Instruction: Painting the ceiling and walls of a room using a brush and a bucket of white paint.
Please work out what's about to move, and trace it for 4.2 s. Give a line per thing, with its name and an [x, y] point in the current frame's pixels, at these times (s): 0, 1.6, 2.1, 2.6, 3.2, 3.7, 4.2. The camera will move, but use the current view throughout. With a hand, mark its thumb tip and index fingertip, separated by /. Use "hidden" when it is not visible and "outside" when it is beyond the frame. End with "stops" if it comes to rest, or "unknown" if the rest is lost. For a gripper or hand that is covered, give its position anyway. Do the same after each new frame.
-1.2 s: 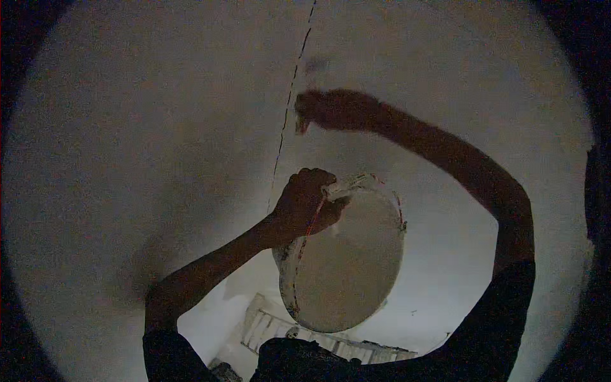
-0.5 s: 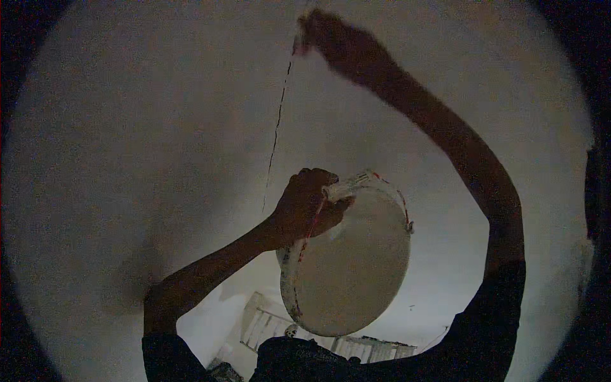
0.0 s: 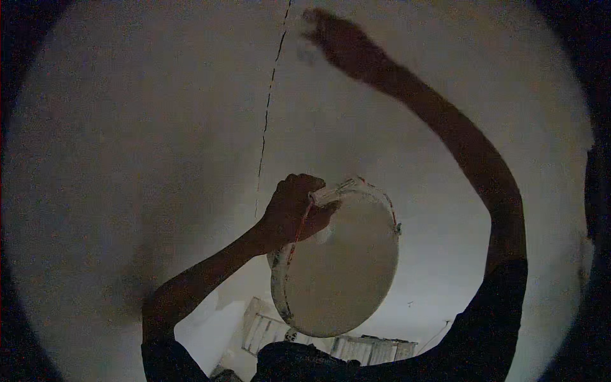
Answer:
paintbrush: [308, 33] [343, 54] [343, 12] [343, 72] [374, 30] [346, 112] [284, 124]
left hand: [344, 204]/[333, 199] [341, 207]/[328, 201] [340, 208]/[329, 199] [340, 207]/[325, 201] [343, 205]/[338, 200] [347, 213]/[329, 210] [350, 217]/[334, 214]
right hand: [318, 53]/[311, 39] [357, 64]/[333, 47] [353, 36]/[338, 16] [344, 83]/[330, 70] [375, 63]/[357, 39] [346, 126]/[333, 114] [297, 140]/[289, 131]

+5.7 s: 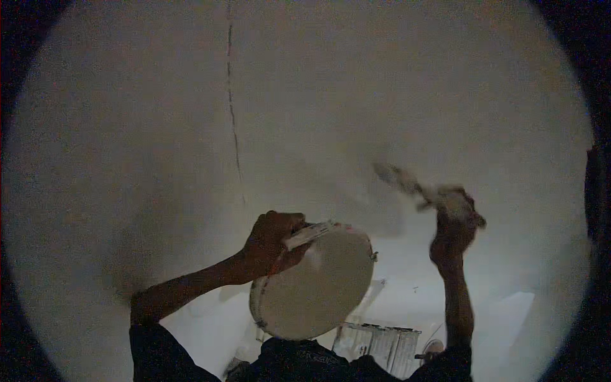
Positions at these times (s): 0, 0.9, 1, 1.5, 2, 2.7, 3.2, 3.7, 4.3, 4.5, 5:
white paint bucket: [311, 281] [282, 251] [283, 249] [289, 274] [309, 298] [312, 304] [311, 306] stops
paintbrush: [425, 193] [343, 300] [342, 295] [316, 313] [331, 328] [334, 315] [327, 310] [327, 314] [327, 312] [325, 313] [330, 311]
left hand: [310, 245]/[306, 232] [283, 220]/[286, 213] [287, 214]/[279, 212] [303, 239]/[303, 236] [316, 264]/[319, 259] [318, 265]/[305, 266] [322, 267]/[310, 270] [324, 268]/[316, 268] stops
right hand: [431, 205]/[427, 195] [362, 319]/[364, 315] [355, 313]/[356, 310] [323, 323]/[317, 322] [341, 334]/[334, 335] [334, 316]/[338, 320] [328, 309]/[332, 313] [327, 315]/[331, 316] [325, 313]/[327, 315] [328, 315]/[330, 318] [329, 313]/[334, 312]

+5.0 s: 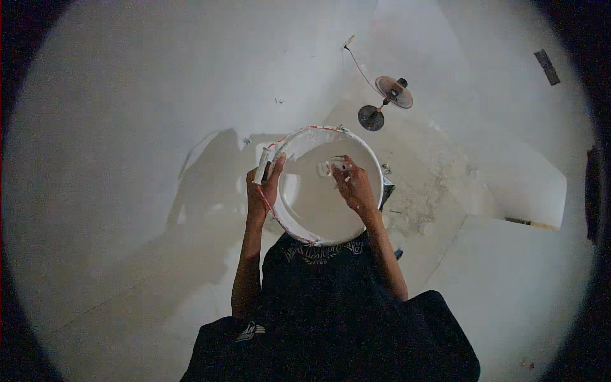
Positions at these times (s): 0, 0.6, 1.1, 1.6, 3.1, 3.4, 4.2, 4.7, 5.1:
paintbrush: [332, 167] [356, 175] [362, 168] [387, 132] [395, 147] [416, 144] [360, 114] [339, 61] outside
left hand: [283, 162]/[280, 165] [284, 164]/[279, 165] [282, 168]/[276, 171] [282, 162]/[276, 175] [281, 161]/[276, 168] [279, 163]/[279, 161] [294, 166]/[290, 161] [288, 169]/[285, 164] [266, 162]/[279, 156]
right hand: [334, 169]/[335, 162] [353, 159]/[361, 168] [367, 154]/[370, 159] [398, 112]/[396, 122] [418, 144]/[426, 126] [439, 139]/[439, 135] [397, 119]/[370, 113] [348, 64]/[345, 56] outside

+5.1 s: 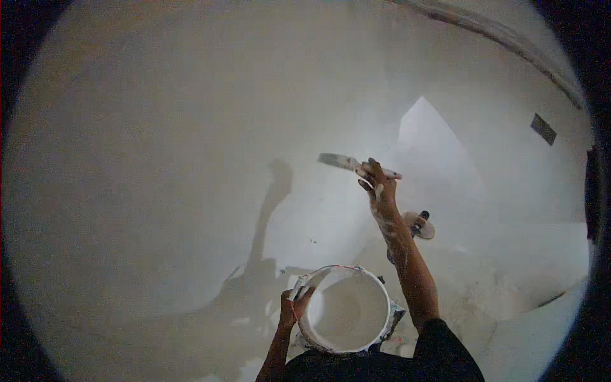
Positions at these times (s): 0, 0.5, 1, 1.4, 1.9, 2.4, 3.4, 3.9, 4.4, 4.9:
paintbrush: [359, 167] [328, 95] [328, 127] [316, 84] [321, 86] [335, 102] [339, 149] [322, 118] [330, 67] [325, 98]
left hand: [296, 286]/[307, 284] [311, 284]/[308, 284] stops
right hand: [377, 164]/[368, 161] [335, 89]/[332, 91] [328, 123]/[329, 128] [323, 88]/[332, 91] [325, 84]/[331, 87] [338, 99]/[337, 102] [335, 139]/[337, 146] [325, 114]/[334, 119] [325, 55]/[325, 67] [324, 90]/[336, 96]

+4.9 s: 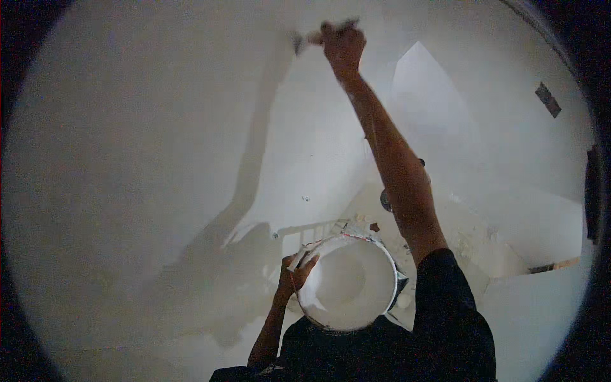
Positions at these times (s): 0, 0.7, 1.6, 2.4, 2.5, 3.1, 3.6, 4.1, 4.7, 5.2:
paintbrush: [323, 35] [330, 18] [334, 99] [356, 120] [380, 158] [381, 267] [357, 265] [361, 264] [397, 254] [409, 245]
left hand: [317, 260]/[312, 255] [318, 259]/[314, 248] [314, 259]/[309, 252] [319, 257]/[311, 250] [317, 258]/[314, 249] [309, 251]/[308, 248] [314, 249]/[311, 250] [315, 250]/[310, 257] [312, 253]/[308, 256] [310, 249]/[305, 253]
right hand: [322, 25]/[336, 34] [324, 19]/[335, 22] [331, 83]/[329, 89] [363, 114]/[363, 115] [387, 155]/[388, 148] [389, 269]/[386, 269] [357, 266]/[361, 261] [362, 264]/[368, 259] [409, 250]/[406, 253] [421, 242]/[421, 240]

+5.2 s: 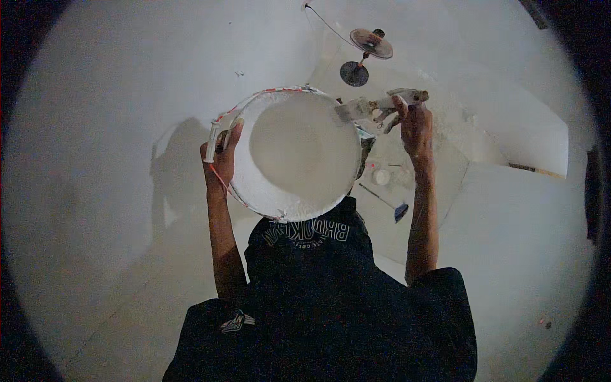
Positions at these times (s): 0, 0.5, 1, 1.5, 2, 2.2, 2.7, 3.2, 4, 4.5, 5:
white paint bucket: [289, 155] [295, 153] [296, 154] [297, 152] [298, 151] [300, 152] [306, 152] stops
paintbrush: [380, 105] [402, 119] [382, 132] [411, 129] [368, 55] [256, 20] [63, 94] [58, 115] [57, 135] hidden hidden
left hand: [240, 127]/[238, 135] [242, 126]/[238, 130] [242, 126]/[239, 131] [245, 126]/[241, 132] [246, 129]/[245, 127] [251, 129]/[246, 121] [259, 126]/[253, 122] [253, 124]/[253, 126] [257, 122]/[256, 119] [256, 124]/[256, 127] [259, 121]/[258, 127]
right hand: [396, 100]/[396, 99] [430, 129]/[425, 124] [405, 125]/[399, 125] [433, 126]/[425, 127] [421, 81]/[401, 67] [321, 15]/[290, 7] [95, 92]/[78, 77] [96, 102]/[63, 116] [77, 120]/[67, 114] unknown

